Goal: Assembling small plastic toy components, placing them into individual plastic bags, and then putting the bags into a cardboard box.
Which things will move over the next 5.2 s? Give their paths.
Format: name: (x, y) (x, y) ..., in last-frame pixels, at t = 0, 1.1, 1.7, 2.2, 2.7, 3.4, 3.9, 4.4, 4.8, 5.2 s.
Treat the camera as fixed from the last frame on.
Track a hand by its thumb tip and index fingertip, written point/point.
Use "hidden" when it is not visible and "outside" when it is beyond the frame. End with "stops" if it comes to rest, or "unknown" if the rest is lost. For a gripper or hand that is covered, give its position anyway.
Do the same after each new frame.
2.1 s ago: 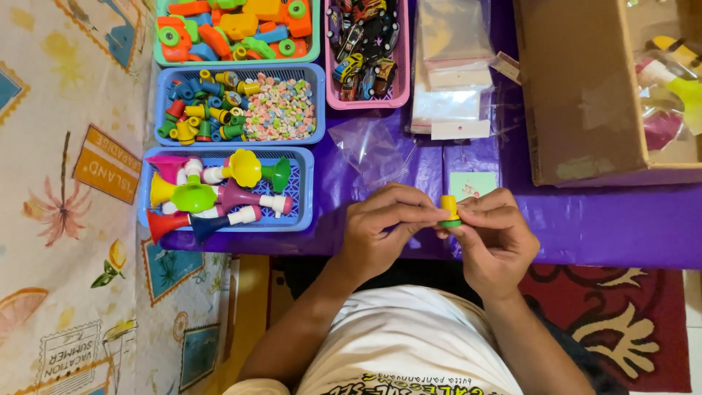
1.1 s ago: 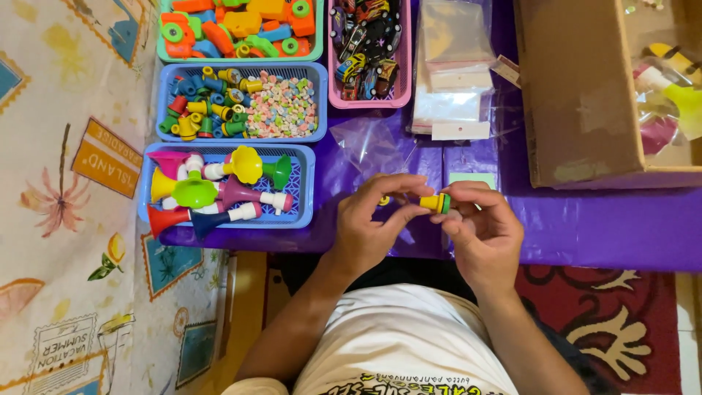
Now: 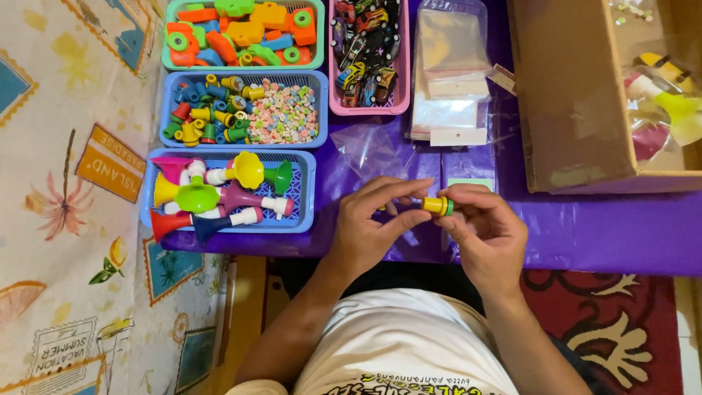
yellow and green toy stamp: (438, 206) (436, 204) (442, 209) (441, 211) (443, 209) (448, 209) (443, 216) (439, 223) (431, 215) (432, 205)
left hand: (433, 212)/(429, 182) (433, 211)/(429, 191) (433, 211)/(435, 203) (433, 211)/(435, 205) (433, 208)/(437, 205) (441, 210)/(442, 195) (441, 226)/(437, 200) (444, 234)/(431, 182) (429, 218)/(392, 157) (403, 200)/(387, 154)
right hand: (445, 216)/(456, 193) (446, 218)/(452, 195) (450, 216)/(454, 197) (446, 220)/(457, 201) (447, 219)/(459, 201) (452, 219)/(471, 211) (454, 213)/(454, 200) (449, 216)/(443, 202) (453, 217)/(438, 207) (442, 211)/(443, 193)

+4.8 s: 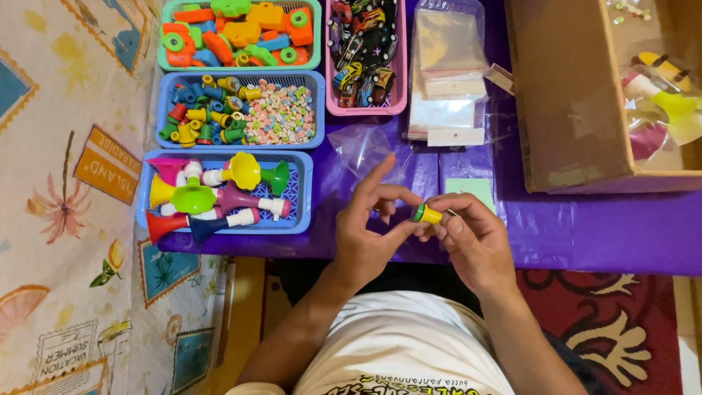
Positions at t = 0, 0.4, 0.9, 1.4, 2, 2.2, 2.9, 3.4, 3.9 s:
left hand: (425, 219)/(388, 157) (399, 201)/(382, 155) (429, 217)/(427, 193) (431, 216)/(424, 191) (428, 216)/(411, 170) (429, 219)/(407, 163) (427, 213)/(414, 170) (438, 227)/(421, 177) (429, 212)/(428, 193)
right hand: (449, 217)/(435, 207) (439, 211)/(440, 193) (439, 209)/(431, 197) (440, 214)/(435, 200) (436, 213)/(439, 191) (430, 213)/(431, 191) (433, 208)/(442, 189) (442, 210)/(456, 198) (447, 207)/(446, 188)

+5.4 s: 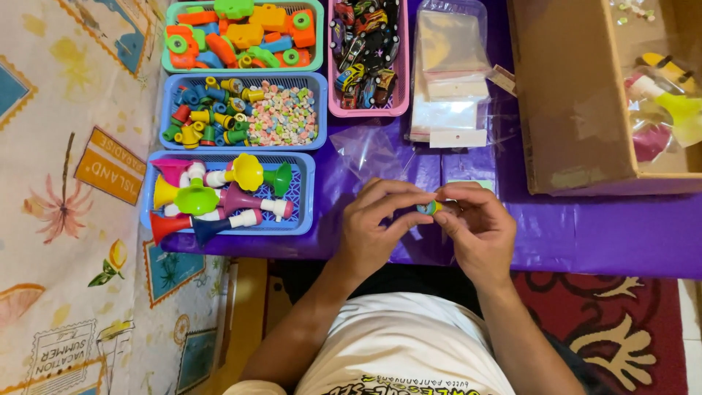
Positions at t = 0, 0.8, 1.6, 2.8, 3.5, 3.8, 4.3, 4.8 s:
yellow and green toy stamp: (430, 207) (416, 203) (439, 184) (431, 204) (414, 204) (400, 202) (389, 211) (372, 196)
small clear plastic bag: (372, 155) hidden (400, 167) (410, 200) (411, 205) (405, 206) (397, 209) (394, 186)
left hand: (435, 214)/(432, 193) (370, 165)/(404, 157) (398, 195)/(409, 163) (400, 189)/(410, 160) (396, 198)/(412, 168) (391, 199)/(411, 167) (388, 195)/(410, 172) (366, 189)/(376, 159)
right hand: (438, 212)/(449, 193) (417, 207)/(419, 192) (444, 187)/(454, 175) (440, 207)/(444, 192) (452, 211)/(428, 203) (427, 239)/(405, 205) (424, 232)/(407, 198) (468, 179)/(453, 173)

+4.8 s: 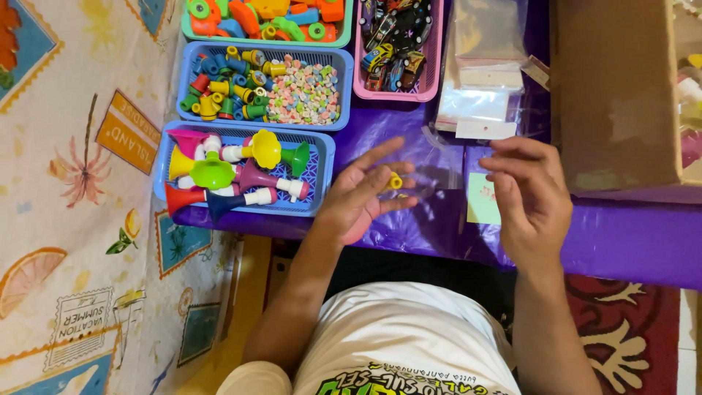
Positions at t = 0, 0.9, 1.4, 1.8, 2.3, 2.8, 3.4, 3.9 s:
yellow and green toy stamp: (394, 182) (395, 186) (403, 184) (409, 185) (428, 205) (429, 203) (433, 195) (432, 202)
yellow and green toy stamp: hidden (484, 169) (493, 168) (473, 182) (451, 200) (444, 194) (426, 179) (419, 190)
small clear plastic bag: (421, 173) (425, 181) (434, 178) (435, 184) (443, 201) (454, 193) (437, 179) (436, 185)
left hand: (389, 174)/(400, 144) (383, 157)/(403, 152) (399, 180)/(396, 143) (403, 178)/(395, 143) (423, 198)/(433, 164) (419, 198)/(434, 172) (423, 193)/(416, 160) (426, 191)/(424, 176)
right hand: (502, 171)/(485, 164) (496, 171)/(484, 156) (503, 179)/(501, 155) (479, 184)/(487, 163) (467, 192)/(464, 191) (528, 182)/(523, 161) (435, 201)/(449, 189) (427, 209)/(449, 183)

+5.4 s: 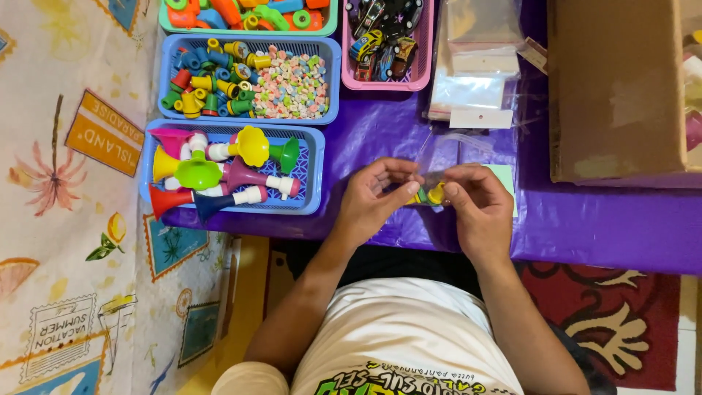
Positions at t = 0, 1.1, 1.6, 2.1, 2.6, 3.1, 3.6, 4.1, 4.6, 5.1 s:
yellow and green toy stamp: (435, 194) (435, 193) (434, 193) (425, 194) (429, 190) (424, 182) (418, 186) (422, 184) (418, 187) (412, 186)
yellow and green toy stamp: (417, 196) (419, 184) (415, 182) (408, 176) (416, 169) (412, 162) (407, 170) (419, 164) (407, 169) (398, 174)
left hand: (419, 187)/(416, 164) (418, 183)/(416, 154) (412, 176)/(419, 165) (407, 172)/(415, 160) (418, 201)/(412, 161) (414, 188)/(403, 139) (418, 189)/(407, 133) (407, 177)/(405, 143) (414, 180)/(418, 167) (422, 194)/(420, 152)
right hand: (447, 182)/(449, 173) (447, 185)/(458, 167) (504, 159)/(484, 151) (462, 197)/(446, 182) (455, 198)/(459, 192) (447, 198)/(438, 187) (443, 205)/(433, 191) (446, 196)/(433, 188) (451, 201)/(440, 191) (445, 193)/(435, 186)

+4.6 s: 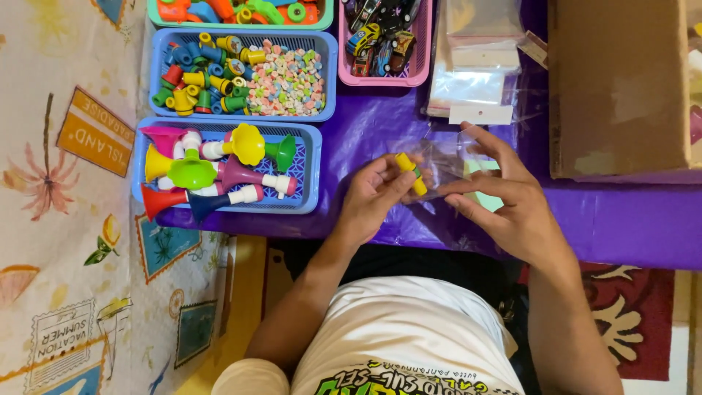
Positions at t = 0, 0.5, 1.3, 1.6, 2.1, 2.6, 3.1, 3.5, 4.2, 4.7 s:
yellow and green toy stamp: (418, 184) (412, 184) (430, 181) (431, 183) (434, 184) (424, 193) (427, 208) (424, 199) (428, 220) (419, 221)
yellow and green toy stamp: (407, 166) (398, 171) (404, 178) (409, 180) (413, 182) (403, 188) (406, 204) (403, 195) (405, 219) (399, 216)
small clear plastic bag: (435, 169) (432, 165) (430, 156) (432, 154) (432, 156) (424, 166) (425, 178) (421, 184) (419, 200) (415, 200)
left hand: (414, 177)/(418, 163) (422, 192)/(420, 148) (414, 185)/(399, 164) (403, 175)/(398, 164) (410, 180)/(403, 156) (399, 167)/(399, 156) (405, 191)/(402, 169) (391, 176)/(392, 172) (398, 187)/(395, 185) (398, 175)/(393, 165)
right hand: (452, 198)/(441, 188) (446, 191)/(436, 183) (442, 186)/(451, 169) (447, 179)/(453, 175) (448, 183)/(456, 175) (436, 196)/(446, 190) (450, 184)/(453, 179) (448, 197)/(452, 188) (448, 199)/(450, 198) (446, 195)/(447, 194)

